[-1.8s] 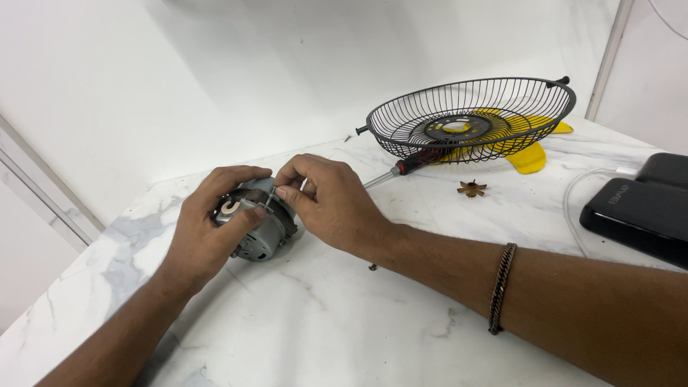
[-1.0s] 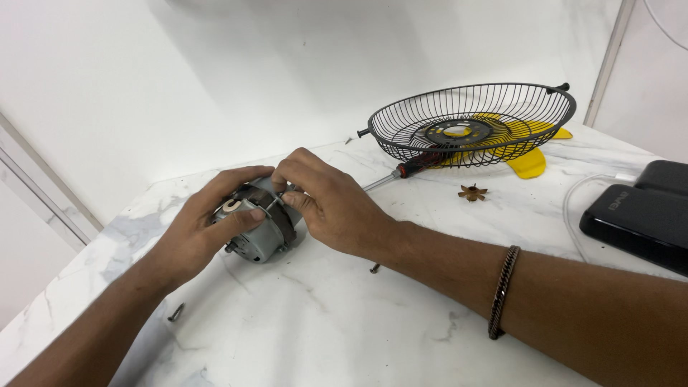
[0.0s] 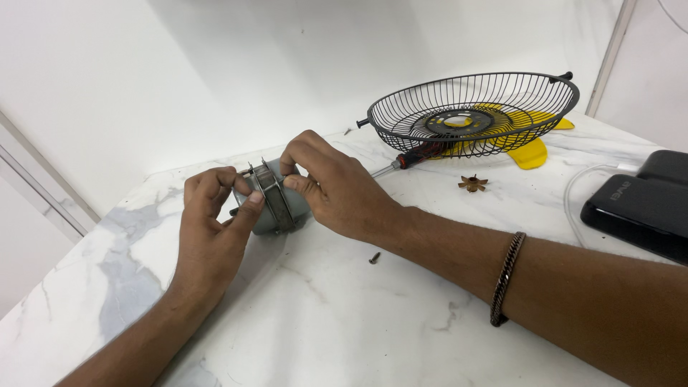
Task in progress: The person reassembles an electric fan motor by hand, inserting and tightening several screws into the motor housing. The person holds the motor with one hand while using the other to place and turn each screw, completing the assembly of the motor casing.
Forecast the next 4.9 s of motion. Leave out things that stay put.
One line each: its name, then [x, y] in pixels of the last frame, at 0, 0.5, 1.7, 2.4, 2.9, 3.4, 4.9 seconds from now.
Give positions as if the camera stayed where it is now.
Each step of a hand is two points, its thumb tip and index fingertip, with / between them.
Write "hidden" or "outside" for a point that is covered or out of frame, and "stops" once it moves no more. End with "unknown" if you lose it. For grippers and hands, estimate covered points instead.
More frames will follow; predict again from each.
long metal screw: [272, 187] [264, 191] [259, 191] stops
right hand: [287, 185]/[294, 177] [278, 194]/[280, 184] [275, 199]/[278, 179] [275, 196]/[284, 186] stops

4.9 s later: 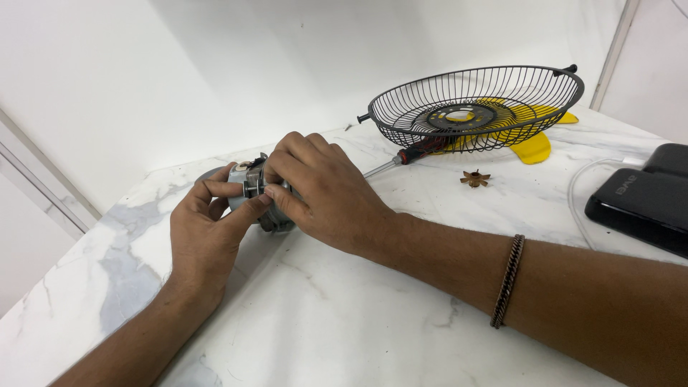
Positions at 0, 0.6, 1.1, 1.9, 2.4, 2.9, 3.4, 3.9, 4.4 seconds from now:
right hand: [269, 196]/[276, 184] [269, 197]/[272, 169] [273, 189]/[273, 167] [268, 186]/[275, 157] [267, 179]/[276, 153] [270, 166]/[273, 158] [269, 176]/[270, 161] [264, 184]/[270, 158] [270, 189]/[274, 157]

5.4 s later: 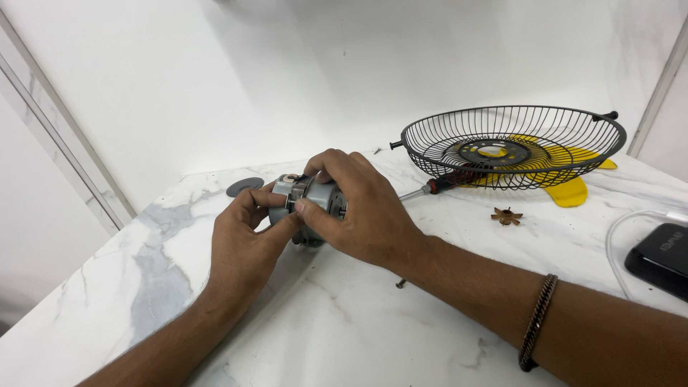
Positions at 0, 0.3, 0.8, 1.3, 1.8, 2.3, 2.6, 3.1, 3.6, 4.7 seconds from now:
left hand: [301, 216]/[286, 204] [302, 218]/[291, 206] [302, 216]/[288, 207] [301, 215]/[286, 205] [301, 214]/[287, 205] [302, 216]/[289, 205] [302, 216]/[287, 206] [303, 217]/[290, 208] [288, 210]/[287, 205] [289, 203]/[290, 211]
right hand: [304, 209]/[312, 178] [309, 204]/[313, 185] [314, 193]/[310, 182] [309, 208]/[309, 181] [309, 202]/[312, 182] [309, 189]/[308, 176] [309, 205]/[311, 183] [306, 200]/[314, 191] [310, 214]/[311, 198] [315, 211]/[319, 197]

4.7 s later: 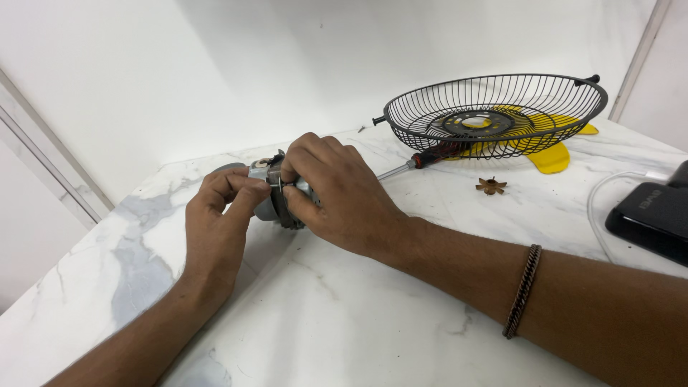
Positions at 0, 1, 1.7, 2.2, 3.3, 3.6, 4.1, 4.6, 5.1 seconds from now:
left hand: [263, 189]/[266, 197] [290, 197]/[269, 193] [289, 194]/[269, 187] [280, 190]/[268, 183] [278, 193]/[269, 184] [279, 193]/[270, 185] [283, 194]/[274, 189] [276, 194]/[266, 182] [276, 195]/[267, 185]
right hand: [290, 195]/[292, 181] [296, 176]/[284, 147] [300, 167]/[292, 144] [298, 195]/[289, 182] [297, 203]/[285, 190] [297, 200]/[285, 179] [298, 199]/[285, 183] [293, 200]/[286, 179] [292, 200]/[281, 188]

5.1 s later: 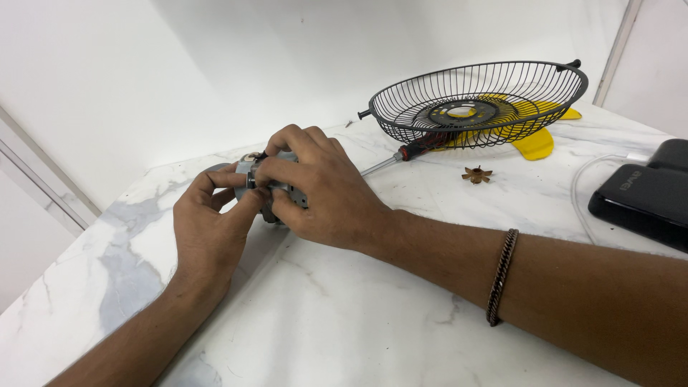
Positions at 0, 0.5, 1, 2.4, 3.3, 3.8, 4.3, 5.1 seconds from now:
long metal screw: [253, 181] [255, 181] [255, 181] [270, 179] stops
right hand: [277, 199]/[265, 187] [282, 197]/[271, 182] [278, 200]/[271, 183] [279, 190]/[282, 176] [280, 185]/[285, 175] [286, 190]/[282, 175] [277, 184]/[283, 174] [279, 185]/[279, 170]

